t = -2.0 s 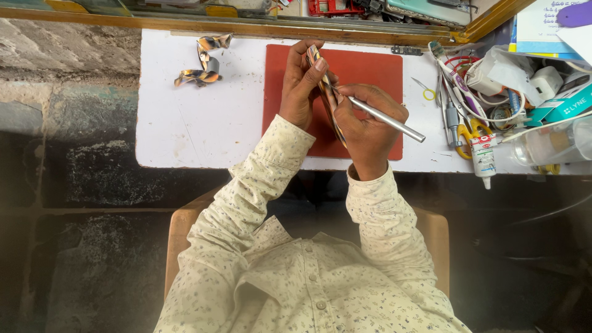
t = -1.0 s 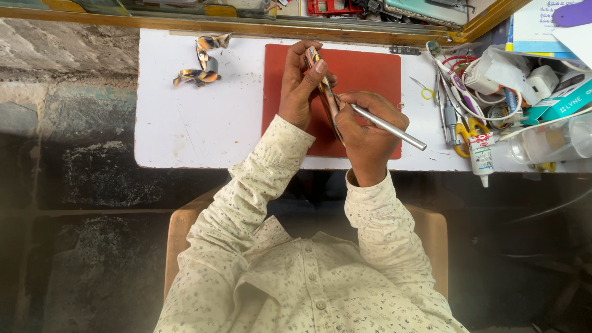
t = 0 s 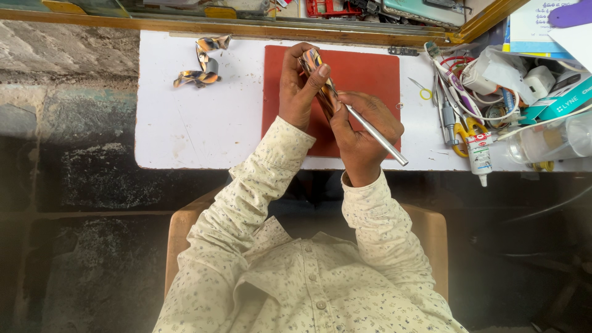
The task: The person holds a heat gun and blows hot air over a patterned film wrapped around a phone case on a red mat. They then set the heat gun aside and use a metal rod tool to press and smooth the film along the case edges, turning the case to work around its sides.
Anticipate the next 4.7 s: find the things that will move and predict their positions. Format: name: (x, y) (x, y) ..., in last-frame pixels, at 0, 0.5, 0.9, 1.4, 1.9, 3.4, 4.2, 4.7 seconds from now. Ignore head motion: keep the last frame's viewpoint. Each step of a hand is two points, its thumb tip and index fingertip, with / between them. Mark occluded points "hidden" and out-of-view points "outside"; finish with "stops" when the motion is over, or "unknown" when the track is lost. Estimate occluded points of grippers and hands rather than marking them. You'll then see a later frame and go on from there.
phone case wrapped in patterned film: (327, 93) (327, 93) (327, 93) (327, 93) (327, 93) (323, 116) (323, 118) (323, 125)
silver metal rod tool (craft knife): (372, 131) (364, 137) (364, 139) (364, 140) (367, 141) (420, 112) (383, 150) (415, 158)
left hand: (325, 69)/(313, 51) (327, 70)/(315, 52) (328, 70)/(316, 53) (328, 71)/(315, 54) (326, 70)/(315, 53) (373, 73)/(386, 88) (344, 82)/(370, 82) (332, 131)/(329, 121)
right hand: (341, 102)/(342, 95) (339, 106)/(342, 95) (341, 106)/(343, 96) (341, 108)/(343, 99) (343, 110)/(344, 101) (365, 108)/(366, 101) (353, 126)/(360, 121) (383, 134)/(390, 124)

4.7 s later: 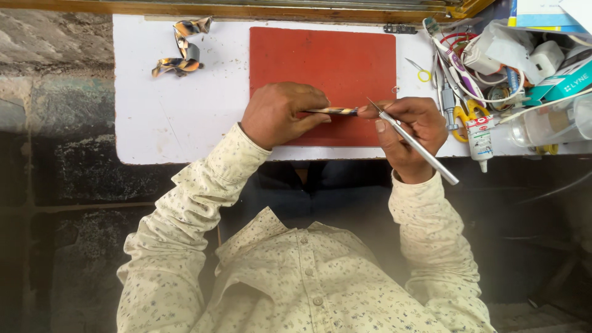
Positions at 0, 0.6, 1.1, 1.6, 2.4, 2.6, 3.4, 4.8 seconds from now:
phone case wrapped in patterned film: (316, 111) (321, 111) (320, 110) (320, 111) (324, 112) (324, 112) (347, 84) (353, 45)
silver metal rod tool (craft knife): (413, 143) (404, 114) (405, 116) (404, 116) (404, 118) (404, 119) (406, 116) (409, 81)
left hand: (326, 117)/(323, 106) (330, 118)/(325, 108) (330, 118)/(325, 109) (330, 118)/(326, 108) (330, 119)/(325, 109) (330, 119)/(326, 109) (347, 89)/(337, 89) (346, 76)/(349, 21)
right hand: (380, 119)/(387, 108) (361, 114)/(359, 105) (359, 115)/(357, 108) (358, 116)/(357, 109) (358, 115)/(358, 110) (358, 116)/(359, 112) (364, 92)/(368, 82) (368, 61)/(371, 54)

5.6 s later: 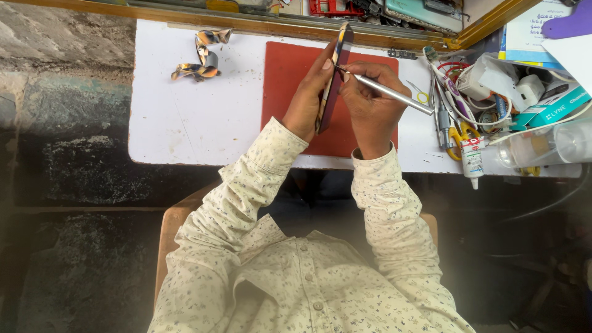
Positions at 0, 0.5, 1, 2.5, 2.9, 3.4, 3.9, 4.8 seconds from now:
phone case wrapped in patterned film: (334, 78) (323, 86) stops
silver metal rod tool (craft knife): (387, 91) (382, 95) (383, 97) (378, 101) (374, 104) (370, 115) (371, 119) (375, 116)
left hand: (327, 62)/(336, 43) (308, 63)/(318, 50) (309, 66)/(319, 49) (303, 59)/(318, 58) (299, 60)/(317, 60) (299, 62)/(318, 58) (299, 62)/(317, 52) (299, 63)/(314, 52)
right hand: (347, 75)/(353, 70) (338, 80)/(344, 75) (342, 81)/(348, 79) (338, 84)/(343, 82) (336, 86)/(340, 81) (333, 89)/(339, 84) (334, 94)/(339, 87) (337, 94)/(341, 87)

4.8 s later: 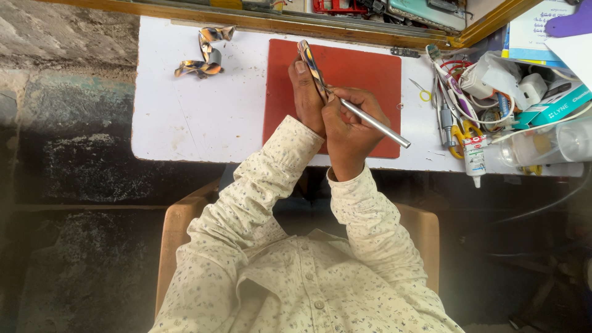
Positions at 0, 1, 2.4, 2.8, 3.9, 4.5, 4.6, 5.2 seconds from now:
phone case wrapped in patterned film: (320, 86) (300, 82) (328, 107) (340, 117) (337, 122) (340, 120) (341, 120) (345, 119)
silver metal rod tool (craft knife): (371, 120) (361, 110) (389, 109) (401, 105) (394, 132) (388, 141) (386, 145) (377, 161)
left hand: (295, 66)/(311, 55) (305, 77)/(285, 52) (302, 100)/(292, 98) (321, 128)/(311, 107) (326, 132)/(332, 123) (326, 131)/(331, 121) (325, 130)/(332, 120) (328, 128)/(334, 115)
right hand: (333, 98)/(337, 91) (323, 92)/(327, 86) (366, 85)/(369, 81) (376, 83)/(381, 81) (348, 127)/(352, 123) (349, 128)/(352, 123) (348, 129)/(352, 123) (346, 132)/(352, 129)

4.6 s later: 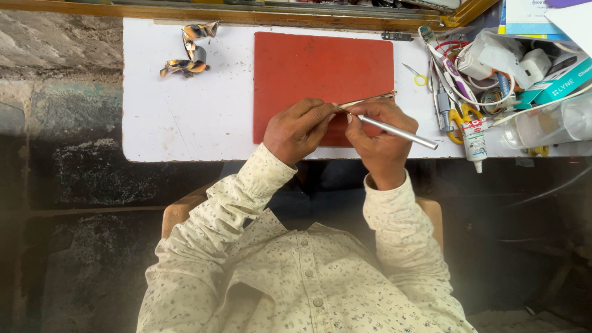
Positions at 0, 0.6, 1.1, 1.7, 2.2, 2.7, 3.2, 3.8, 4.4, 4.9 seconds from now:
silver metal rod tool (craft knife): (392, 130) (384, 148) (360, 157) (377, 152) (399, 124) (398, 122) (396, 124) (401, 117) (395, 70) (378, 49)
right hand: (352, 115)/(356, 109) (350, 119)/(356, 115) (344, 123)/(351, 120) (349, 118)/(357, 113) (353, 115)/(353, 108) (352, 113)/(353, 107) (350, 110)/(352, 106) (356, 108)/(356, 103) (361, 100)/(357, 93) (357, 96)/(352, 88)

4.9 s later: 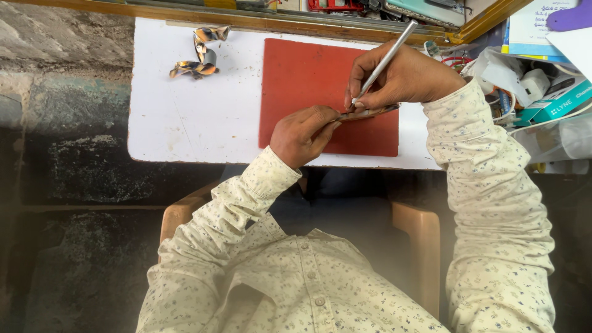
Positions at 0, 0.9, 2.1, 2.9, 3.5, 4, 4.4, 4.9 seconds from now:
phone case wrapped in patterned film: (350, 116) (346, 114) (336, 123) (336, 121) (337, 121) (338, 121) (350, 115) (339, 116)
silver metal rod tool (craft knife): (383, 64) (418, 90) (402, 122) (400, 121) (400, 120) (401, 120) (427, 116) (397, 138)
right hand: (361, 107)/(356, 99) (377, 92)/(379, 81) (359, 126)/(357, 119) (358, 126)/(356, 118) (361, 123)/(358, 116) (363, 123)/(359, 117) (374, 113)/(375, 109) (357, 121)/(357, 118)

